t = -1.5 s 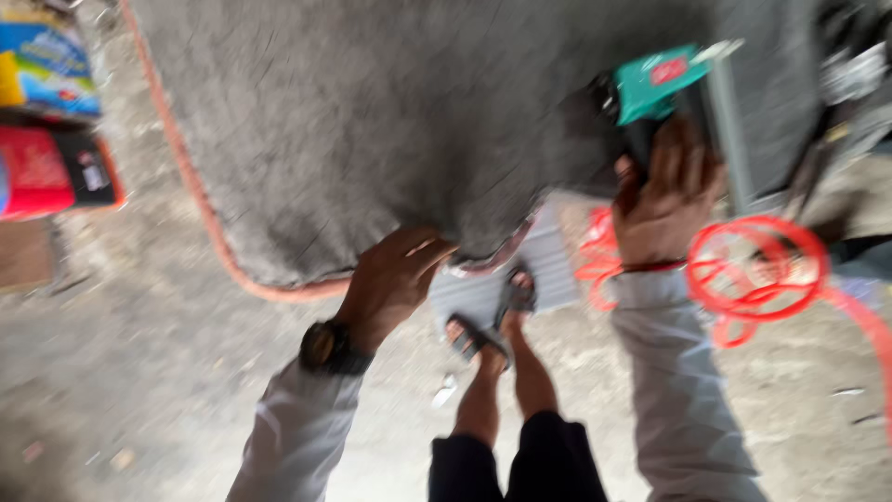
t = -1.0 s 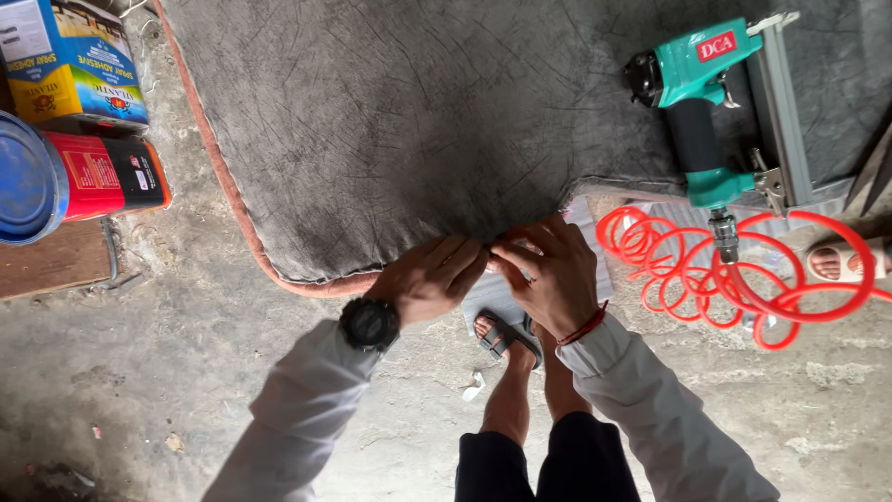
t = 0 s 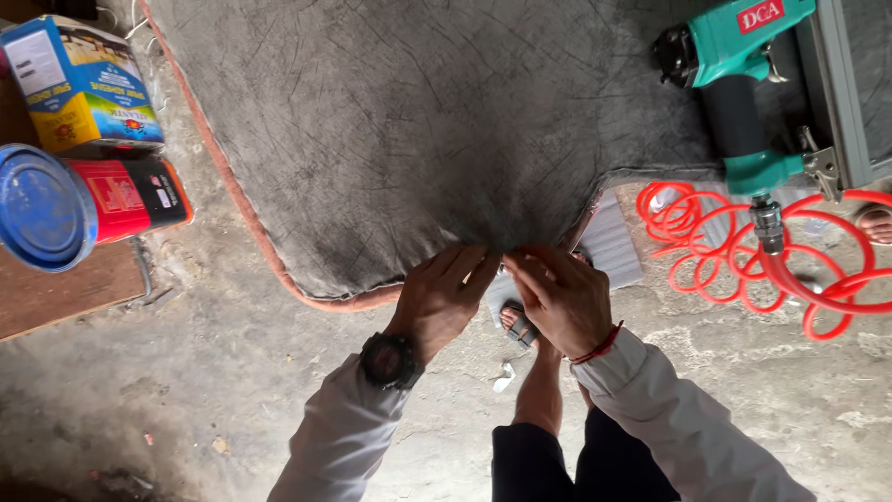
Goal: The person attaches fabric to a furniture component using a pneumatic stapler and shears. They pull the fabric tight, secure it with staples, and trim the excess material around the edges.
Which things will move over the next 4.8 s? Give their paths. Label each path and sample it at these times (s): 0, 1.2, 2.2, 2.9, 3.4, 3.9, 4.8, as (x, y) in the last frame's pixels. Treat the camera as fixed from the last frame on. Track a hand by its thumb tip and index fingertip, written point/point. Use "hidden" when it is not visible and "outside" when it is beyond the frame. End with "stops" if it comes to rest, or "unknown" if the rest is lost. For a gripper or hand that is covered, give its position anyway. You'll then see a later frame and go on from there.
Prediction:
teal pneumatic stapler: (755, 98) (756, 95) (503, 321) (510, 305) (498, 324) (507, 442) (398, 231)
grey upholstery fabric: (467, 119) outside (522, 102) (508, 107) (558, 39) outside outside
orange coiled air hose: (760, 258) (881, 285) (639, 302) (630, 308) (659, 299) (689, 353) (619, 304)
left hand: (484, 271)/(489, 253) (628, 279)/(612, 262) (530, 337)/(511, 327) (534, 333)/(511, 314) (519, 332)/(505, 344) (488, 408)/(499, 406) (438, 225)/(379, 227)
right hand: (509, 270)/(510, 254) (712, 165)/(761, 130) (532, 279)/(518, 262) (549, 282)/(533, 261) (552, 293)/(520, 265) (571, 326)/(535, 311) outside

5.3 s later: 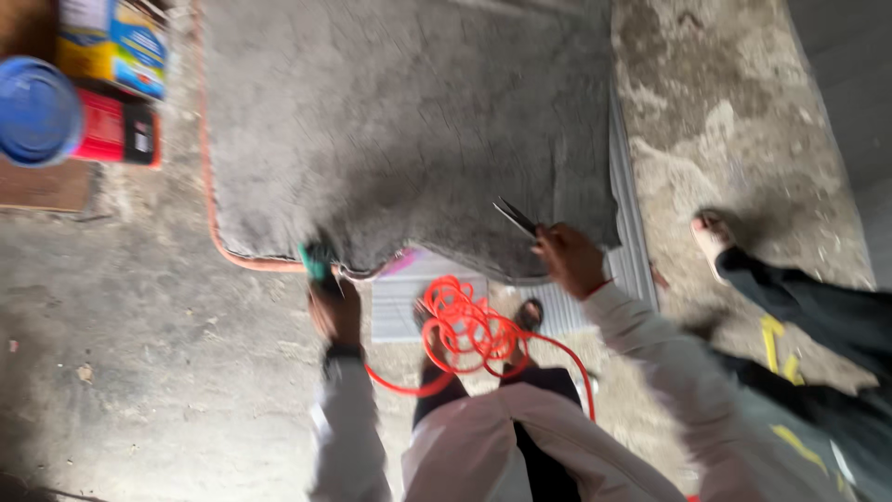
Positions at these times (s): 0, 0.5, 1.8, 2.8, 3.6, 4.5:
teal pneumatic stapler: (321, 269) (485, 312) (442, 343) (634, 32) (585, 37) outside
black-handled shears: (537, 231) (517, 227) stops
grey upholstery fabric: (411, 119) (411, 119) (411, 119) (411, 119) (429, 30) outside
orange coiled air hose: (467, 332) (521, 369) (514, 418) (686, 171) (648, 141) (678, 25)
left hand: (342, 278)/(326, 278) (488, 340)/(486, 316) (457, 337)/(446, 334) (653, 29)/(624, 49) (598, 22)/(586, 43) outside
right hand: (542, 248)/(539, 229) (512, 335)/(508, 319) (793, 212)/(785, 203) outside outside outside

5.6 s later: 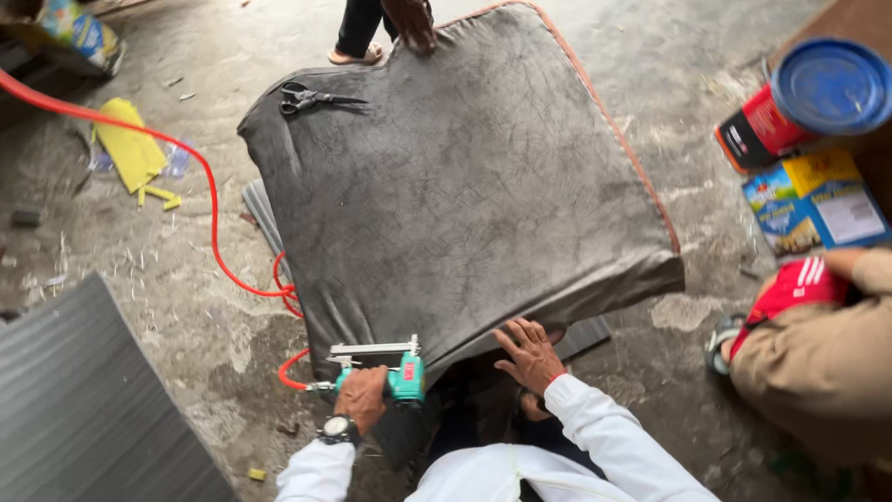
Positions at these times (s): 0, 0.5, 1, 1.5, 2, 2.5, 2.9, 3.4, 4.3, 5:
grey upholstery fabric: (460, 195) (419, 209) (438, 227) (441, 235) (426, 209) (437, 177) (475, 209) (491, 221) (493, 271) (494, 273)
orange coiled air hose: (279, 290) (277, 286) (279, 268) stops
left hand: (379, 389)/(380, 372) (373, 391)/(375, 379) (374, 397)/(381, 373) (382, 390)/(384, 379) (362, 409)/(374, 379) (528, 348)/(539, 307) (524, 347)/(534, 336) (513, 347)/(504, 360) (544, 348)/(531, 325) (536, 342)/(527, 334)
right hand: (500, 363)/(499, 334) (498, 344)/(503, 350) (496, 344)/(496, 344) (502, 359)/(496, 353) (504, 347)/(493, 338) (571, 338)/(579, 326) (636, 306)/(626, 309) (575, 315)/(570, 313) (596, 316)/(591, 318) (561, 325)/(553, 315)

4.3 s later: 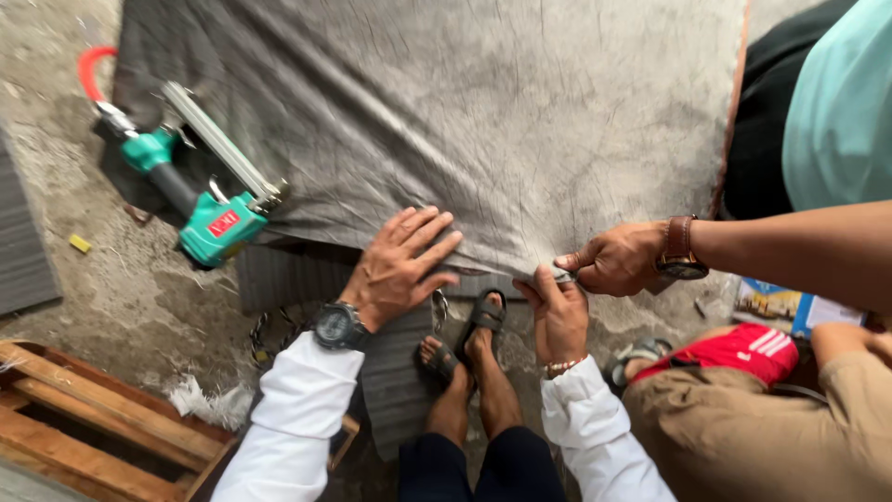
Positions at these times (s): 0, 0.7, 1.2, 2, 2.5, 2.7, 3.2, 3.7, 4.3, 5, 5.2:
teal pneumatic stapler: (199, 181) (199, 181) (199, 181) (199, 181) (199, 181) (199, 181) (199, 181) (199, 181) (199, 181) (211, 189) (169, 224)
grey upholstery fabric: (439, 119) (437, 122) (433, 117) (450, 150) (459, 156) (461, 144) (469, 155) (466, 169) (454, 91) (472, 69) (470, 79)
orange coiled air hose: (92, 67) (92, 67) (92, 67) (92, 67) (92, 67) (92, 67) (92, 67) (92, 67) (92, 67) (92, 67) outside
left hand: (454, 276)/(454, 236) (447, 262)/(442, 245) (436, 242)/(446, 227) (429, 257)/(432, 245) (433, 227)/(436, 219) (428, 226)/(439, 204) (437, 254)/(439, 235) (427, 263)/(434, 250) (430, 276)/(444, 247) (181, 211)/(229, 167) (142, 272)/(198, 206)
right hand: (547, 270)/(539, 269) (497, 257)/(493, 238) (487, 257)/(488, 237) (480, 256)/(468, 241) (478, 258)/(470, 234) (483, 249)/(486, 236) (487, 256)/(469, 241) (489, 274)/(464, 255) (483, 309)/(469, 260) (446, 315)/(449, 262) (445, 313)/(447, 264)

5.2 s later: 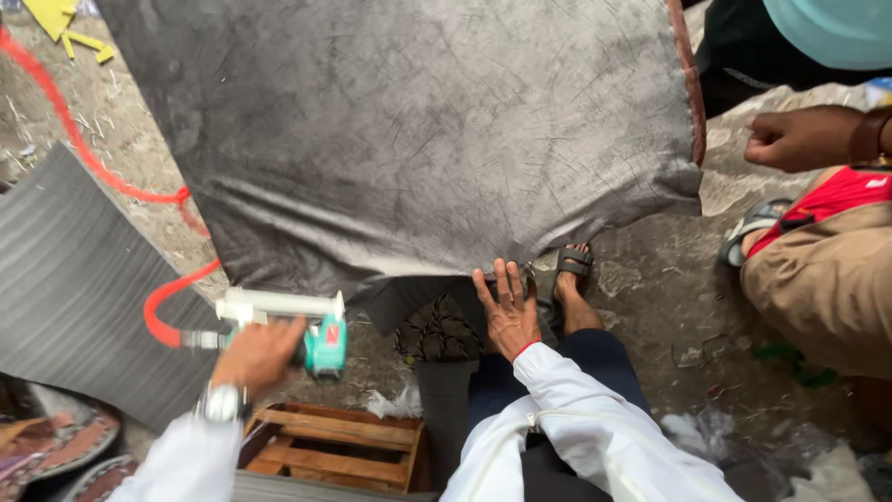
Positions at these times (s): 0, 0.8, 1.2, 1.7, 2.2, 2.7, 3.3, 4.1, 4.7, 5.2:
teal pneumatic stapler: (293, 332) (467, 304) (469, 297) (479, 301) (483, 299) (417, 335) (149, 289) (178, 136) stops
grey upholstery fabric: (425, 125) (453, 152) (453, 152) (451, 150) (442, 143) (457, 131) (357, 121) (359, 94) (370, 112) (345, 125)
orange coiled air hose: (178, 206) (351, 342) (366, 334) (363, 337) (370, 333) (328, 353) (148, 273) (138, 60) (147, 64) (147, 64)
left hand: (293, 370)/(301, 315) (489, 310)/(476, 313) (491, 308)/(481, 317) (504, 307)/(496, 314) (507, 312)/(496, 326) (433, 351)/(414, 350) (174, 303)/(139, 272) (206, 168)/(180, 120) (326, 289)/(326, 286) (306, 281)/(311, 269)
right hand: (498, 304)/(478, 272) (481, 306)/(473, 282) (487, 306)/(473, 282) (482, 311)/(481, 281) (488, 312)/(484, 283) (517, 315)/(490, 286) (283, 340)/(272, 316) (363, 280)/(381, 290) (392, 258)/(391, 256) (390, 266)/(396, 275)

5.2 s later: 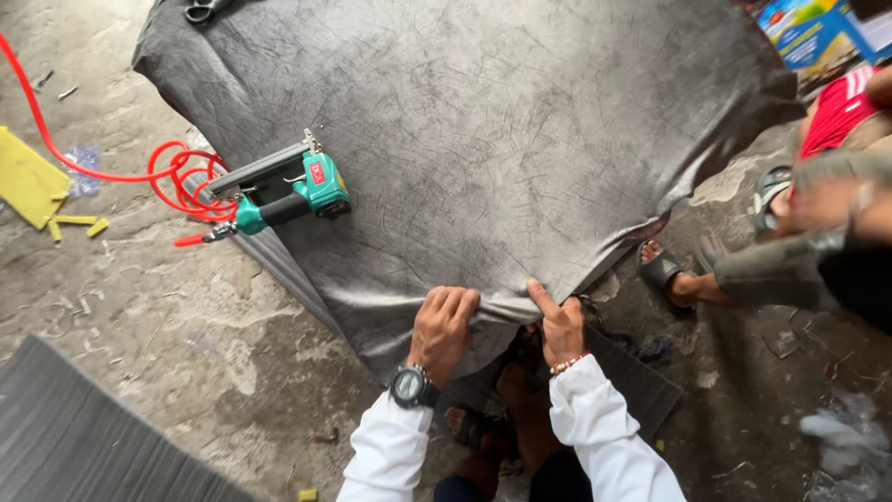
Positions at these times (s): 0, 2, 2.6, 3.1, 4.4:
grey upholstery fabric: (460, 139) (443, 35) (466, 160) (477, 213) (474, 237)
left hand: (467, 312)/(476, 290) (465, 219)/(463, 214) (443, 377)/(444, 354) (435, 408)/(430, 390) (465, 356)/(461, 335)
right hand: (534, 285)/(541, 296) (384, 60)/(368, 47) (506, 345)/(510, 314) (529, 348)/(530, 353) (518, 325)/(508, 323)

